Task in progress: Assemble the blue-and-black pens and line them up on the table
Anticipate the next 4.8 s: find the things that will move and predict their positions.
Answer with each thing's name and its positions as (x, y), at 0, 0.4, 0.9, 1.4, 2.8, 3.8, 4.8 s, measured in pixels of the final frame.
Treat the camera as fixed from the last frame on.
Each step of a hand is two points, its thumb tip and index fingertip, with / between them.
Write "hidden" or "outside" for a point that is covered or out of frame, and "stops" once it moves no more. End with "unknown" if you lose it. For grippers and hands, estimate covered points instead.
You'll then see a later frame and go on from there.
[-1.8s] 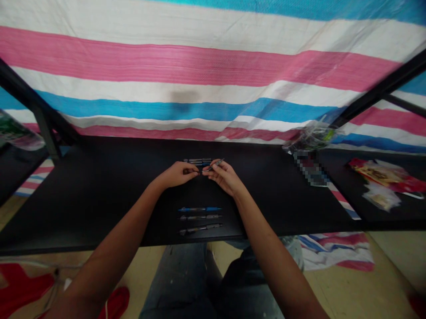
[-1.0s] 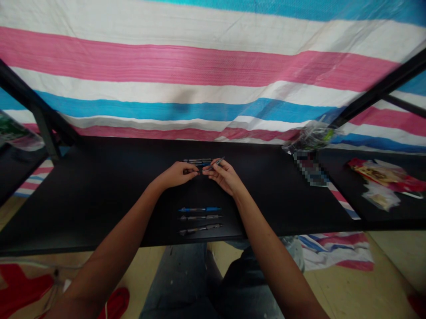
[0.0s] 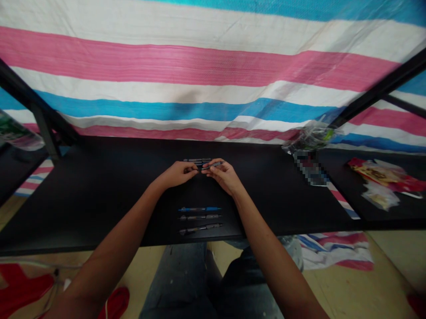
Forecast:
thin ink refill: (200, 171) (200, 171) (201, 171) (201, 172) (197, 161) stops
left hand: (196, 173)/(197, 176) (197, 172)/(197, 174) (199, 174)/(191, 178) (199, 175)/(197, 173) (190, 163)/(194, 161) (192, 163)/(195, 159) (189, 163)/(193, 163)

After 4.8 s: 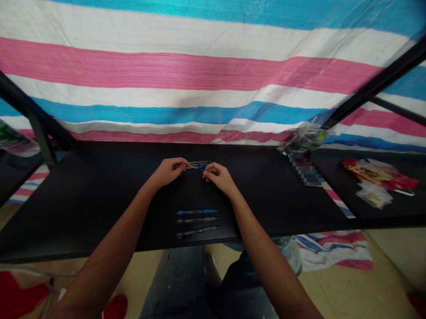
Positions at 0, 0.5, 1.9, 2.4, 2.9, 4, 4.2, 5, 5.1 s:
left hand: (185, 166)/(190, 166) (188, 166)/(188, 160) (188, 168)/(190, 164) (190, 171)/(192, 168) (191, 174)/(194, 170) (195, 176)/(195, 173) (194, 174)/(194, 171) (193, 172)/(194, 172) (192, 170)/(193, 172)

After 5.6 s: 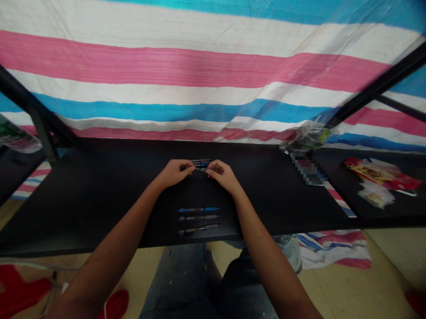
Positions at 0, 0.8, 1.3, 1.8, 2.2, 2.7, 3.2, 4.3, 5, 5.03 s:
left hand: (194, 168)/(194, 172) (195, 169)/(194, 173) (197, 173)/(197, 172) (186, 155)/(199, 163) (188, 156)/(193, 166) (191, 164)/(193, 164) (190, 165)/(195, 163) (189, 159)/(197, 160) (188, 158)/(193, 160) (188, 159)/(193, 160)
right hand: (206, 171)/(209, 169) (205, 171)/(207, 172) (207, 167)/(212, 177) (212, 162)/(213, 175) (211, 163)/(212, 177) (219, 158)/(219, 172) (217, 159)/(218, 173) stops

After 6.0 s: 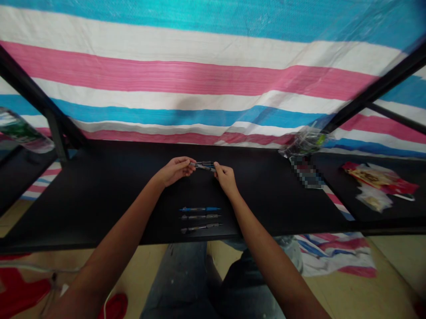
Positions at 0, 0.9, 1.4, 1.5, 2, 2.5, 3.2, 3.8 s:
left hand: (191, 162)/(194, 163) (190, 167)/(190, 165) (186, 172)/(186, 169) stops
right hand: (215, 163)/(216, 177) (221, 159)/(215, 170) (211, 171)/(211, 169) (211, 171)/(211, 169) stops

